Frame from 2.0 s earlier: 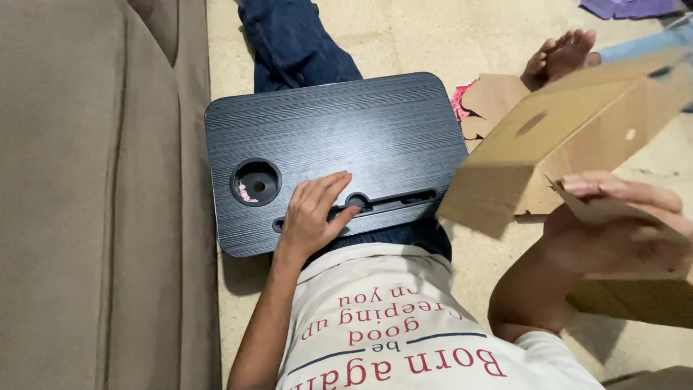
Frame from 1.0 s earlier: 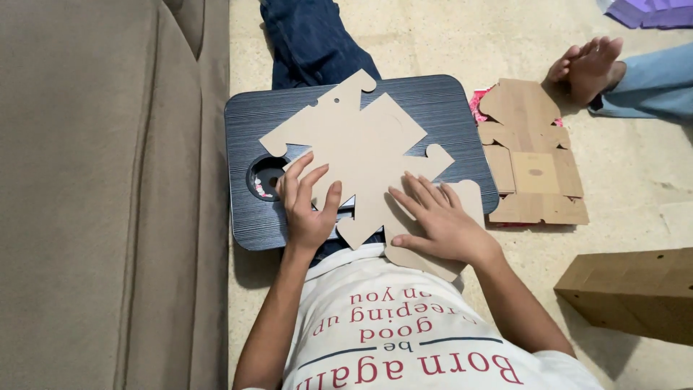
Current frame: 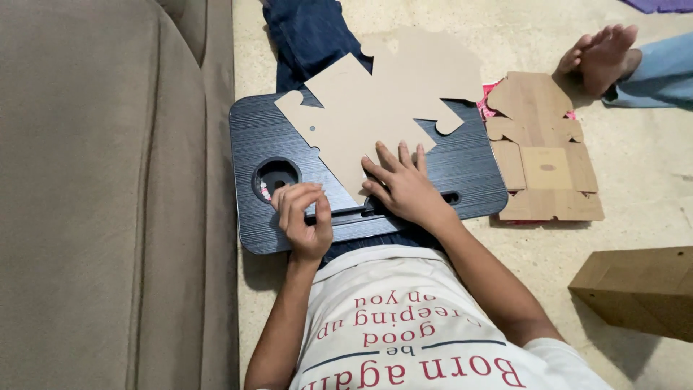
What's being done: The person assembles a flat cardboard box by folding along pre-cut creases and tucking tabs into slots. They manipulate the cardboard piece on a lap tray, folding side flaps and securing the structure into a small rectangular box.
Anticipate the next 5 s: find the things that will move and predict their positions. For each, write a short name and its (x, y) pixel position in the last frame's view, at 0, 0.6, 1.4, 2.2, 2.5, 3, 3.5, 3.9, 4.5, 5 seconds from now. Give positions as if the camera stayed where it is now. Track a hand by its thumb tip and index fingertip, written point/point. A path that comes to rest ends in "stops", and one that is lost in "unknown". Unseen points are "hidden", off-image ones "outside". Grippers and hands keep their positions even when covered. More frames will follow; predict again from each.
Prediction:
die-cut cardboard box blank: (381, 106) (353, 109) (347, 104) (357, 98) (355, 132) (354, 143) (349, 152) (340, 148) stops
left hand: (326, 195)/(324, 194) (329, 189)/(309, 169) (325, 188)/(304, 169) (329, 190)/(307, 168) (330, 192)/(309, 168) (336, 208)/(320, 186) (397, 160)/(398, 135) (397, 124)/(385, 100) (396, 144)/(395, 123) (397, 143)/(394, 123)
right hand: (365, 186)/(360, 161) (353, 189)/(353, 151) (429, 153)/(405, 143) (418, 150)/(419, 111) (433, 168)/(421, 126) (453, 141)/(452, 126) (478, 120)/(473, 116) (411, 152)/(404, 145) (415, 159)/(417, 160) (407, 129)/(410, 133)

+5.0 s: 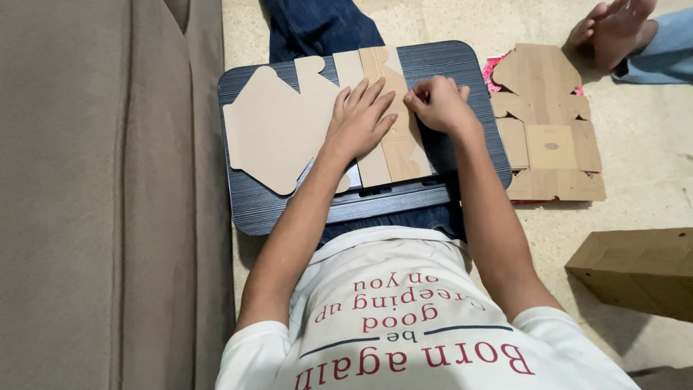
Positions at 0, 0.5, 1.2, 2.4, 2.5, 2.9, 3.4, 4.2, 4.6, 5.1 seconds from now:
die-cut cardboard box blank: (331, 121) (331, 123) (329, 121) (328, 120) (329, 122) (361, 122) (359, 119) (356, 119) stops
left hand: (396, 117)/(393, 95) (395, 115)/(392, 96) (394, 114)/(392, 94) (395, 114)/(394, 95) (394, 116)/(393, 95) (409, 108)/(411, 76) (375, 81)/(380, 70) (369, 105)/(368, 83) (383, 112)/(378, 83) (383, 116)/(378, 88)
right hand: (407, 101)/(410, 106) (400, 87)/(409, 101) (396, 75)/(409, 86) (424, 85)/(418, 82) (434, 104)/(430, 97) (410, 122)/(411, 102) (381, 139)/(382, 102) (379, 131)/(367, 113) (397, 123)/(398, 121) (401, 121)/(404, 130)

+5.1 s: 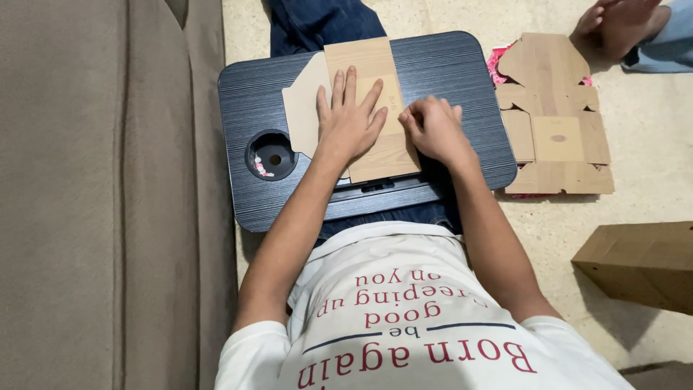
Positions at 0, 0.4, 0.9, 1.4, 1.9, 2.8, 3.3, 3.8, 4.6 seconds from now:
left hand: (385, 110)/(380, 81) (384, 108)/(379, 80) (384, 109)/(378, 83) (385, 110)/(378, 84) (383, 109)/(376, 84) (386, 103)/(376, 79) (383, 114)/(372, 87) (382, 110)/(370, 85) (316, 65)/(291, 63)
right hand: (403, 115)/(406, 124) (391, 64)/(403, 83) (404, 133)/(405, 137) (393, 76)/(393, 80) (398, 111)/(403, 118) (558, 95)/(552, 91) outside outside (373, 197)/(376, 144)

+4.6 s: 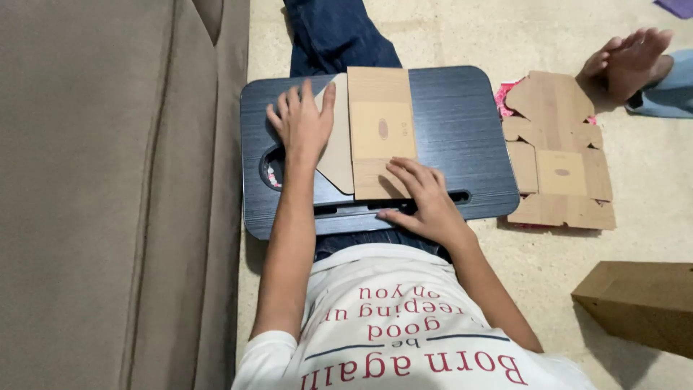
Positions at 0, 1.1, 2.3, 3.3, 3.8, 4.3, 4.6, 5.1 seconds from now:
die-cut cardboard box blank: (366, 133) (431, 118) (415, 104) (421, 104) (390, 131) (386, 125) (386, 128) (397, 129)
left hand: (335, 85)/(311, 81) (301, 67)/(309, 67) (366, 98)/(362, 94) (415, 139)/(417, 139) (387, 177)/(396, 180) (396, 169)/(403, 188) (398, 169)/(405, 190) (392, 167)/(403, 194)
right hand: (380, 213)/(386, 163) (502, 159)/(524, 150) (500, 140)/(503, 137) (445, 157)/(426, 168) (431, 167)/(419, 188) (415, 167)/(406, 190) (408, 166)/(402, 190) (411, 169)/(406, 195)

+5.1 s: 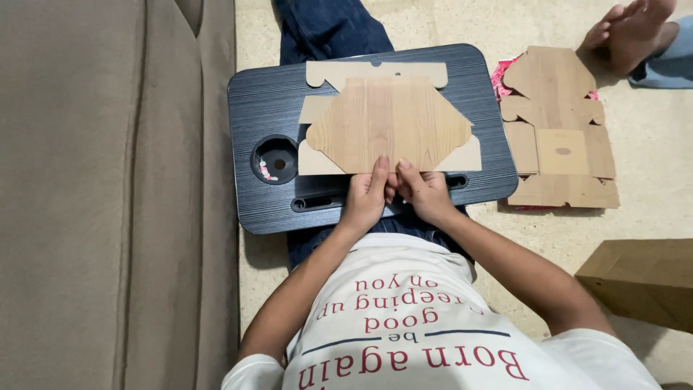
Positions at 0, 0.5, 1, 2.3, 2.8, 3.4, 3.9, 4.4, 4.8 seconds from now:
die-cut cardboard box blank: (387, 119) (395, 118) (397, 113) (385, 115) (372, 153) (434, 115) (421, 116) (418, 120) (399, 121)
left hand: (383, 158)/(396, 185) (368, 154)/(390, 181) (352, 153)/(380, 171) (311, 147)/(342, 135) (316, 147)/(345, 134) (308, 152)/(360, 130) (351, 144)/(369, 133) (351, 149)/(369, 141) (309, 153)/(331, 135)
right hand: (403, 159)/(400, 186) (413, 157)/(406, 180) (425, 148)/(409, 175) (468, 165)/(395, 166) (394, 172)/(391, 168) (432, 150)/(420, 140) (409, 150)/(400, 155) (390, 169)/(409, 143) (407, 164)/(410, 138)

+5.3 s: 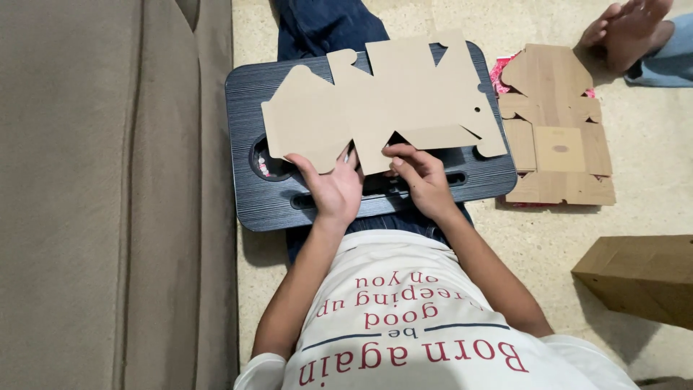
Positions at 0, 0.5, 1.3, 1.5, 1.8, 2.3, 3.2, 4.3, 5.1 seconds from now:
die-cut cardboard box blank: (379, 106) (337, 94) (367, 109) (368, 116) (363, 116) (362, 101) (367, 122) (369, 110) (375, 104)
left hand: (284, 159)/(331, 120) (273, 149)/(320, 103) (354, 135)/(355, 115) (350, 151)/(352, 125) (343, 154)/(345, 125) (325, 145)/(342, 115) (471, 136)/(466, 157) (434, 133)/(443, 162) (405, 148)/(413, 147)
right hand: (396, 160)/(387, 149) (387, 171)/(376, 168) (456, 148)/(440, 145) (459, 142)/(440, 155) (479, 148)/(451, 160) (468, 139)/(455, 147) (474, 143)/(463, 158) (460, 147)/(451, 173) (470, 140)/(457, 167)

